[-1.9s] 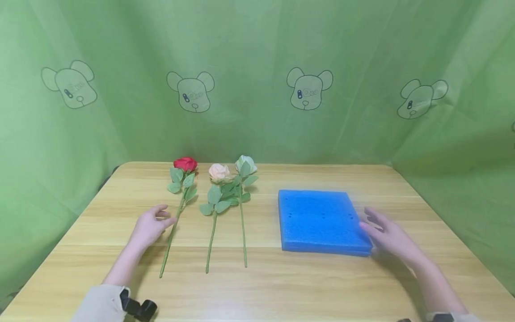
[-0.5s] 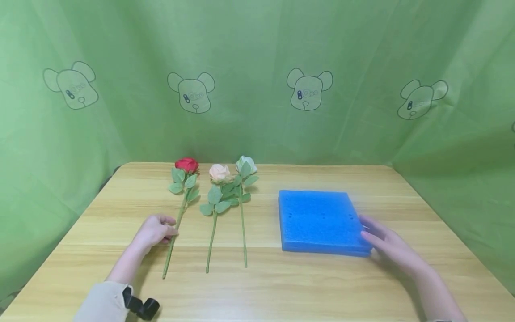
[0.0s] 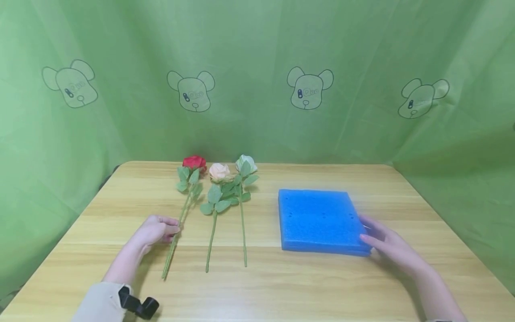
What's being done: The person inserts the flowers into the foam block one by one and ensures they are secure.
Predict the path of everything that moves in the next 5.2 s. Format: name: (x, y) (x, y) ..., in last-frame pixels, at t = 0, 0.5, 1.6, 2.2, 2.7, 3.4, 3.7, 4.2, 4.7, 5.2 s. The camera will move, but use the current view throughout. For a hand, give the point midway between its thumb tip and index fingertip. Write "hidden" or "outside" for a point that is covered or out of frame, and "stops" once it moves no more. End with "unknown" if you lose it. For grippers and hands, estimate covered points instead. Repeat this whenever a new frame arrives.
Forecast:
red rose: (186, 207) (196, 195) (235, 168) (275, 151) (305, 143) (353, 141) (368, 147) (382, 155) (384, 159) (383, 165)
left hand: (194, 226) (206, 217) (248, 198) (287, 191) (318, 185) (357, 181) (370, 186) (380, 187) (378, 190) (376, 195)

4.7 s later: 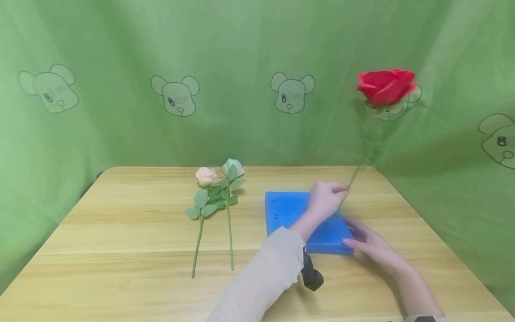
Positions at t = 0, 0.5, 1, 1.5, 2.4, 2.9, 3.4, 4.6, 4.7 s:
left hand: (359, 189) (358, 194) (358, 195) (359, 196) (339, 185) (313, 182) (279, 183) (211, 206) (211, 209)

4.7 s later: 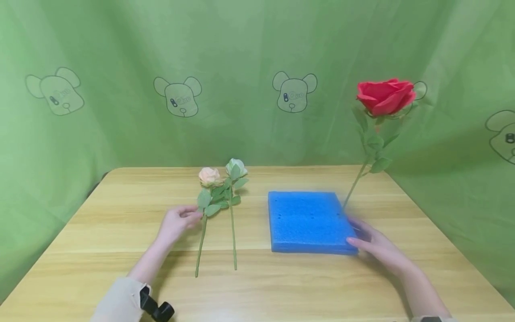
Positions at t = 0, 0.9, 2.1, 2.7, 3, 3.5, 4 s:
pale pink rose: (205, 216) (205, 217) (206, 214) (205, 201) (205, 197) (213, 182) (231, 169)
left hand: (213, 209) (217, 223) (221, 228) (220, 215) (220, 210) (229, 199) (247, 188)

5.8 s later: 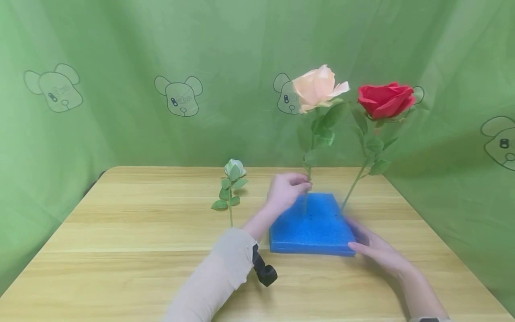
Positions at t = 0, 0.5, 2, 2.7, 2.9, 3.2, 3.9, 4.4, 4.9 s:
pale pink rose: (311, 163) (320, 170) (325, 174) (325, 176) (326, 177) (324, 177) (323, 184) stops
left hand: (322, 182) (330, 188) (333, 191) (333, 193) (333, 194) (331, 195) (330, 203) (330, 203) (332, 199)

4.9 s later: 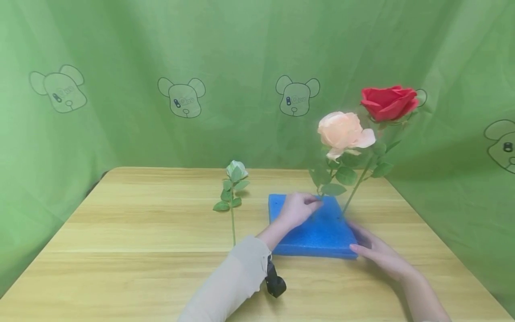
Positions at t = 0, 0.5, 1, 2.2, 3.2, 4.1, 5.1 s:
pale green rose: (232, 208) (232, 208) (232, 208) (232, 208) (233, 209) (236, 209) (243, 180)
left hand: (334, 201) (330, 198) (305, 191) (244, 209) (247, 215) (251, 219) (259, 200)

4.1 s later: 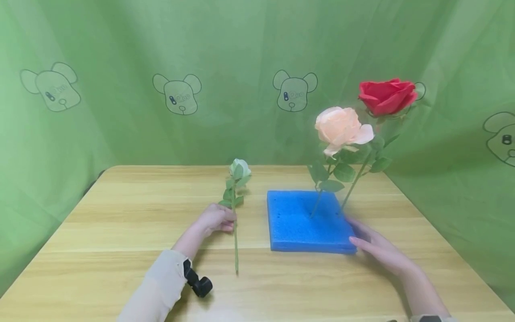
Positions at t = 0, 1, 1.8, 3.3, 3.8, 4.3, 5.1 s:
pale green rose: (234, 207) (241, 177) (255, 162) (281, 158) (285, 163) (284, 164) (286, 167)
left hand: (250, 216) (257, 197) (269, 183) (294, 179) (296, 182) (296, 184) (297, 186)

